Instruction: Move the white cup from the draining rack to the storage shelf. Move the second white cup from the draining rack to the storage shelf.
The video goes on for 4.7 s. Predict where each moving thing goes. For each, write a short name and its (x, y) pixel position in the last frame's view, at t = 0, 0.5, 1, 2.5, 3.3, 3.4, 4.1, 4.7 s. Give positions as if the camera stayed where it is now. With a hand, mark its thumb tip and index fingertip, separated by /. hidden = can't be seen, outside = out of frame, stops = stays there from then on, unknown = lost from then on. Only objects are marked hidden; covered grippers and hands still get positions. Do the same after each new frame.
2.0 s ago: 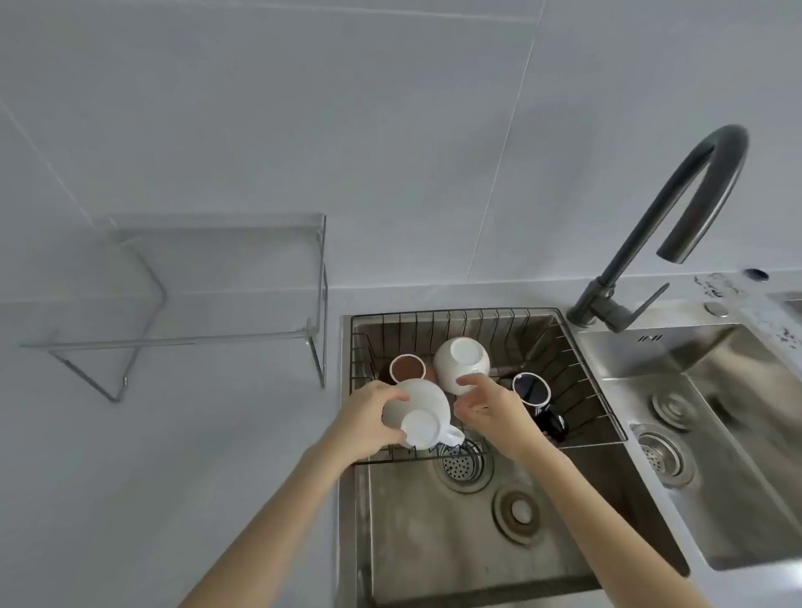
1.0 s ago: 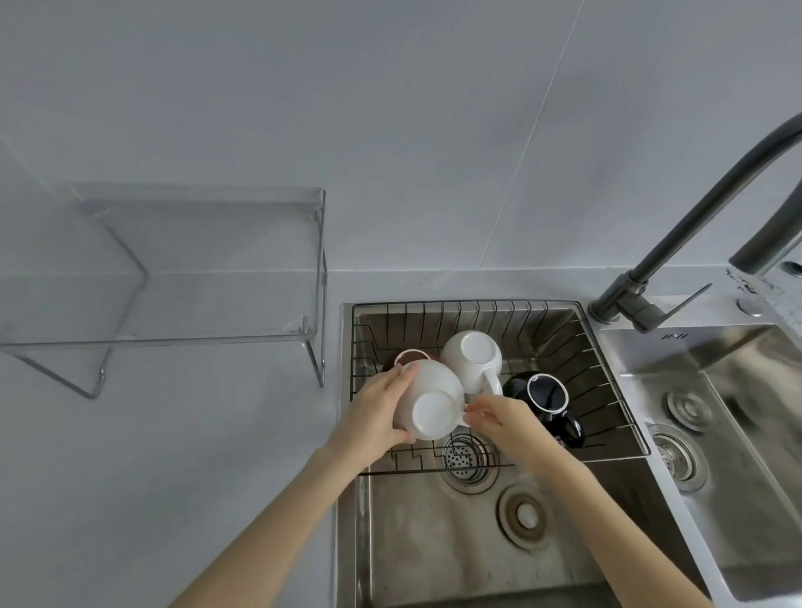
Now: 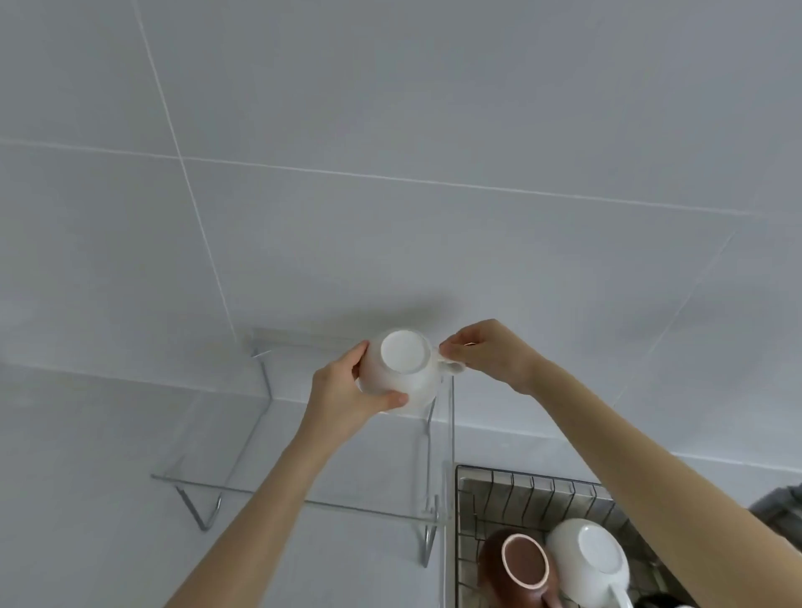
white cup: (588, 562) (588, 562) (588, 562) (606, 550) (396, 417) (379, 426) (375, 454) (369, 454)
left hand: (409, 402)/(387, 353) (402, 399)/(382, 369) (424, 383)/(408, 328) (599, 580)/(592, 521) (399, 463)/(369, 399) (381, 472)/(353, 412) (387, 491)/(358, 439) outside/(560, 554)
right hand: (441, 349)/(443, 362) (429, 351)/(425, 361) (510, 343)/(490, 349) (634, 584)/(634, 595) (430, 437)/(433, 441) (413, 442)/(418, 451) (417, 460)/(410, 444) (555, 539)/(549, 515)

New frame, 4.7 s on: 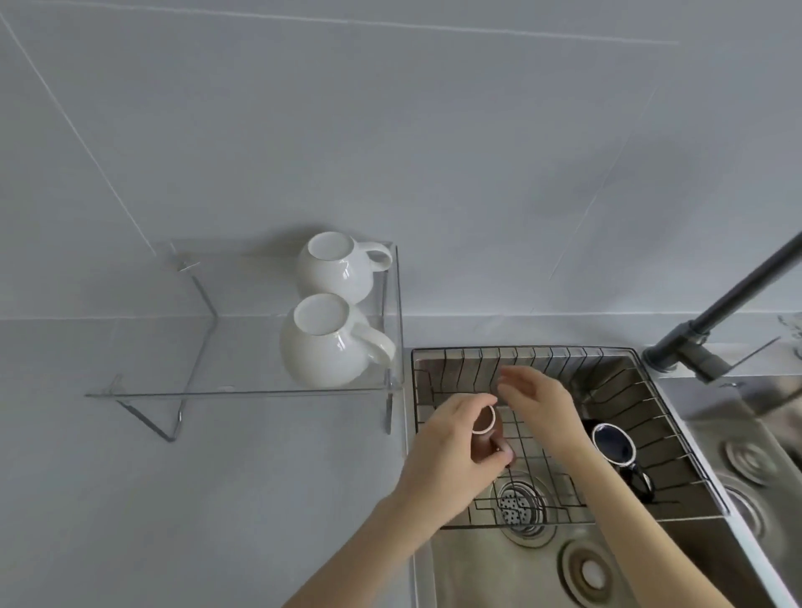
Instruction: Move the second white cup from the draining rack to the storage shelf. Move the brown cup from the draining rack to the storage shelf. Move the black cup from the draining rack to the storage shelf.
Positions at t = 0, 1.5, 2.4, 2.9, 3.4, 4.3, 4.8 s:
brown cup: (484, 429) (443, 252) (217, 272) stops
left hand: (516, 449)/(502, 395) (461, 305)/(427, 187) (238, 283)/(182, 239) (244, 288)/(178, 248) (401, 270)/(383, 221) (612, 499)/(587, 427) (609, 489)/(580, 417)
right hand: (500, 389)/(495, 373) (480, 286)/(480, 280) (251, 260)/(256, 263) (259, 258)/(254, 257) (406, 250)/(388, 240) (650, 488)/(648, 465) (636, 481)/(640, 472)

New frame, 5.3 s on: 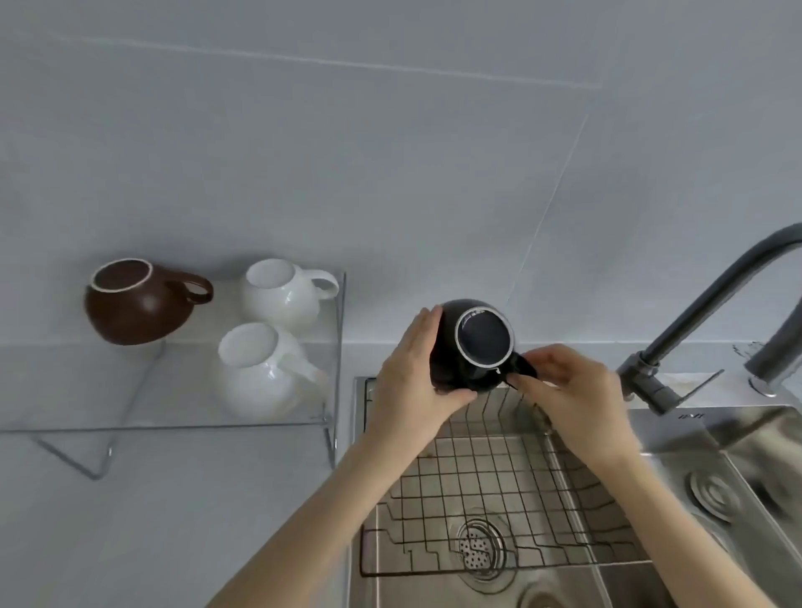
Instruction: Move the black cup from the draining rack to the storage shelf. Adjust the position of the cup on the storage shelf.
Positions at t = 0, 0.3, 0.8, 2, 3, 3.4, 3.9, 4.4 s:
black cup: (472, 346) (256, 289) (47, 349) (61, 374) stops
left hand: (480, 392)/(441, 304) (290, 344)/(233, 245) (77, 399)/(20, 325) (27, 310)/(13, 285) (119, 302)/(115, 271) (222, 266)/(201, 223) (278, 304)/(264, 276) (268, 305)/(266, 265)
right hand: (509, 376)/(516, 365) (329, 309)/(324, 298) (140, 344)/(137, 337) (173, 263)/(160, 261) (188, 301)/(191, 300) (308, 247)/(297, 232) (327, 287)/(315, 279) (319, 293)/(317, 273)

